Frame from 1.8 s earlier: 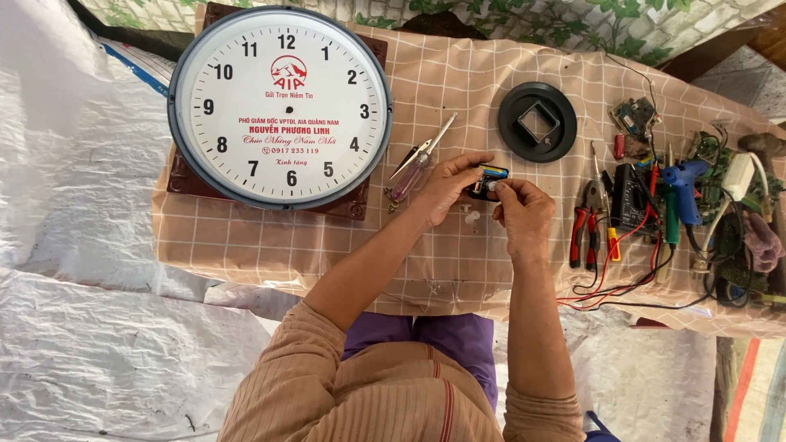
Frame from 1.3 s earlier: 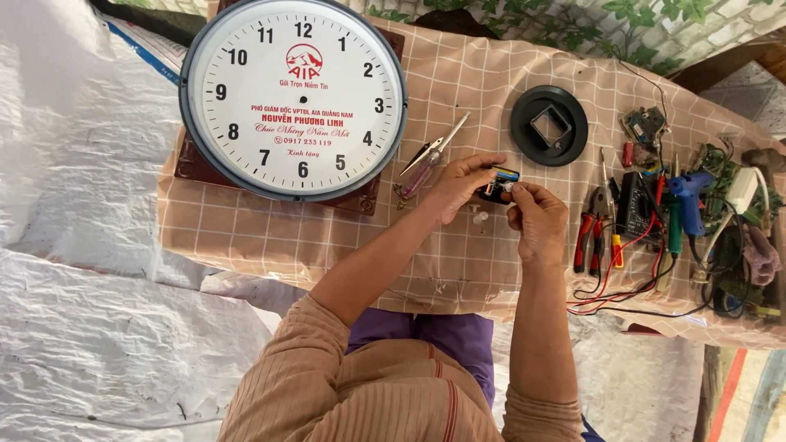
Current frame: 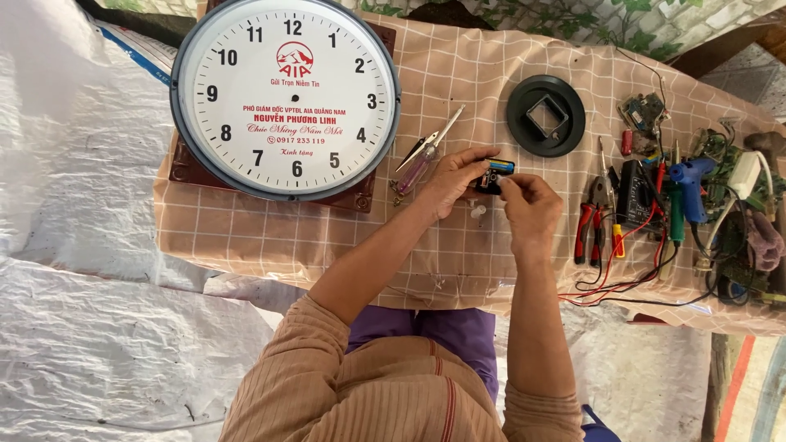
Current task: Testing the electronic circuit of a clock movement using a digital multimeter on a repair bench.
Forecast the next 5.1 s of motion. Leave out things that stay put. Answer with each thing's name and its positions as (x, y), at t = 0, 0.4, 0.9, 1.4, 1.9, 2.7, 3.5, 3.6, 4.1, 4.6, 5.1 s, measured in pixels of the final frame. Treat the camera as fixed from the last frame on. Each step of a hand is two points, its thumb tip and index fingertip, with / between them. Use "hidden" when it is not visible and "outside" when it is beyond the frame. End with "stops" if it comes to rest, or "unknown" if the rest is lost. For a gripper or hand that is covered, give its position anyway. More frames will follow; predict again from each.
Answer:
white plastic gear with shaft: (499, 182) hidden hidden hidden hidden hidden hidden hidden (506, 208) (507, 209) (509, 194)
translucent plastic gear: (474, 204) (474, 204) (474, 204) (487, 198) (502, 191) (499, 183) (499, 184) (499, 184) (489, 169) (490, 171) (493, 177)
left hand: (491, 163)/(498, 151) (483, 156)/(491, 145) (484, 158)/(490, 146) (478, 152)/(485, 139) (487, 160)/(494, 146) (496, 166)/(504, 152) (500, 173)/(508, 157) (501, 171)/(508, 156) (483, 157)/(487, 143) (479, 161)/(487, 143) (489, 166)/(497, 148)
right hand: (502, 182)/(504, 178) (502, 215)/(505, 211) (494, 207)/(499, 199) (463, 201)/(472, 197) (502, 195)/(508, 188) (503, 187)/(508, 175) (507, 189)/(514, 183) (508, 187)/(512, 184) (544, 230)/(546, 217) (506, 216)/(509, 206) (512, 196)/(510, 189)

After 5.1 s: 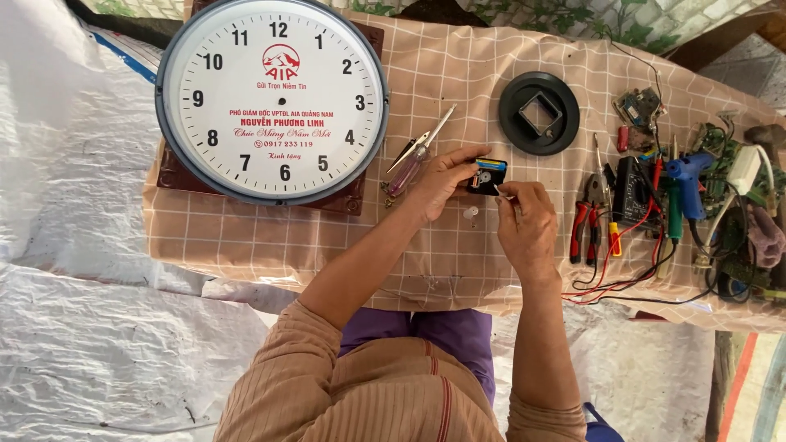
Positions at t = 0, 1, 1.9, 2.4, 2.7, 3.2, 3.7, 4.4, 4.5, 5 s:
black clock movement with battery: (486, 176) (487, 181) (486, 176) (487, 180) (486, 181) (496, 183) (504, 181) (497, 184) stops
white plastic gear with shaft: (501, 194) (488, 181) (484, 177) hidden hidden hidden hidden (495, 183) stops
left hand: (480, 165)/(488, 147) (484, 171)/(495, 154) (478, 166)/(487, 149) (481, 170)/(490, 155) (480, 169)/(490, 154) (480, 174)/(492, 160) (485, 171)/(497, 160) (487, 173)/(493, 162) (488, 173)/(493, 162) (489, 180)/(496, 164)
right hand: (504, 196)/(502, 189) (497, 185)/(497, 176) (490, 195)/(489, 180) (493, 187)/(493, 184) (490, 188)/(492, 185) (498, 199)/(501, 185) (511, 188)/(509, 179) (500, 193)/(504, 177) (500, 194)/(501, 179) (493, 200)/(501, 182)

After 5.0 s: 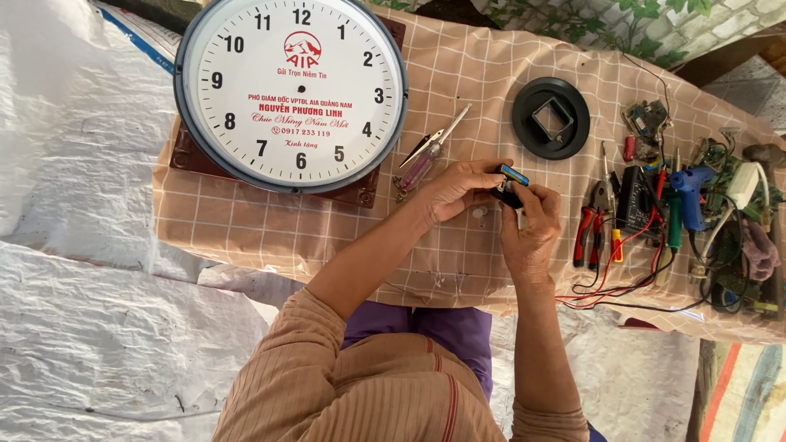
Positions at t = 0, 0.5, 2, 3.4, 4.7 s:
black clock movement with battery: (510, 185) (508, 179) (493, 163) (501, 181) (498, 181)
white plastic gear with shaft: (508, 182) (509, 181) (494, 163) (500, 183) hidden
flat white plastic gear: (478, 212) (478, 212) hidden (499, 194) (493, 179)
left hand: (503, 180)/(510, 165) (499, 161)/(514, 154) (481, 144)/(508, 140) (490, 168)/(513, 157) (489, 176)/(510, 158)
right hand: (506, 200)/(516, 182) (510, 196)/(520, 177) (479, 220)/(482, 207) (509, 191)/(507, 187) (497, 183)/(501, 175)

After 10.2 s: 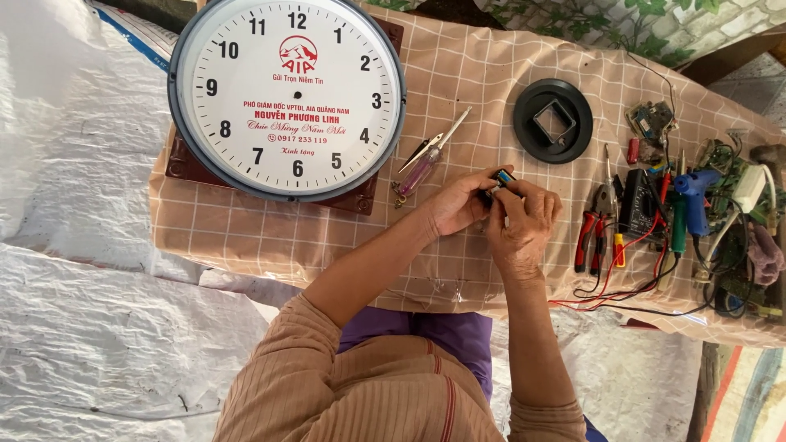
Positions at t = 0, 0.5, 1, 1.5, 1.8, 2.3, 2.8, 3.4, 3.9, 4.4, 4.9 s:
small white plastic gear: hidden hidden hidden (484, 216) (484, 216) (494, 206) (506, 194) hidden hidden hidden (505, 205)
left hand: (495, 183)/(511, 169) (492, 188)/(511, 170) (491, 187)/(510, 166) (491, 177)/(502, 160) (486, 172)/(499, 151) (489, 174)/(504, 153) (493, 188)/(512, 168) (502, 189)/(516, 171) (495, 177)/(510, 165) (493, 171)/(504, 163) (494, 174)/(510, 168)
right hand: (499, 191)/(495, 195) (498, 194)/(495, 199) (497, 193)/(496, 195) (524, 237)/(523, 235) (491, 232)/(495, 222) (511, 218)/(511, 213) (514, 200)/(517, 194) (510, 192)/(512, 187) (512, 213)/(511, 211) (481, 226)/(481, 223) (511, 202)/(509, 199)

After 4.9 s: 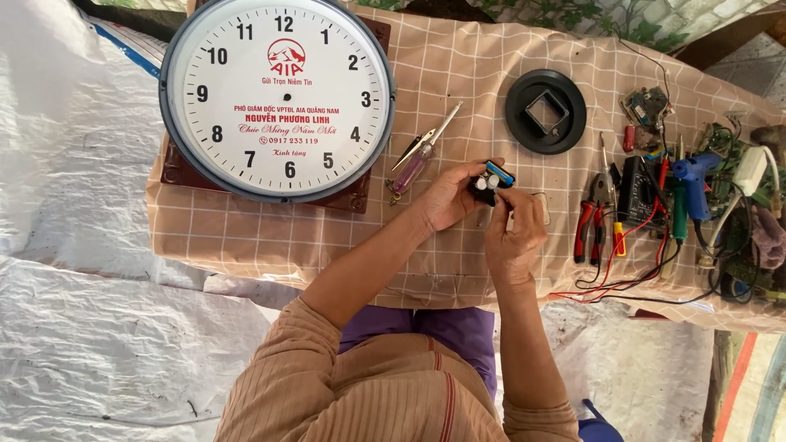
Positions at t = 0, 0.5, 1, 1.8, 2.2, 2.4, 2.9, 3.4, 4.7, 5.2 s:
small white plastic gear: (496, 196) (490, 190) (484, 184) (491, 182) (494, 181) (496, 180) (493, 182) (491, 182) (488, 180) (489, 171)
right hand: (502, 193)/(500, 190) (489, 182)/(487, 181) (499, 186)/(496, 183) (490, 178)/(495, 169) (489, 177)/(495, 173) (496, 183)/(501, 172) (498, 188)/(500, 182) (496, 188)/(498, 180) (512, 226)/(511, 213) (557, 263)/(563, 253)

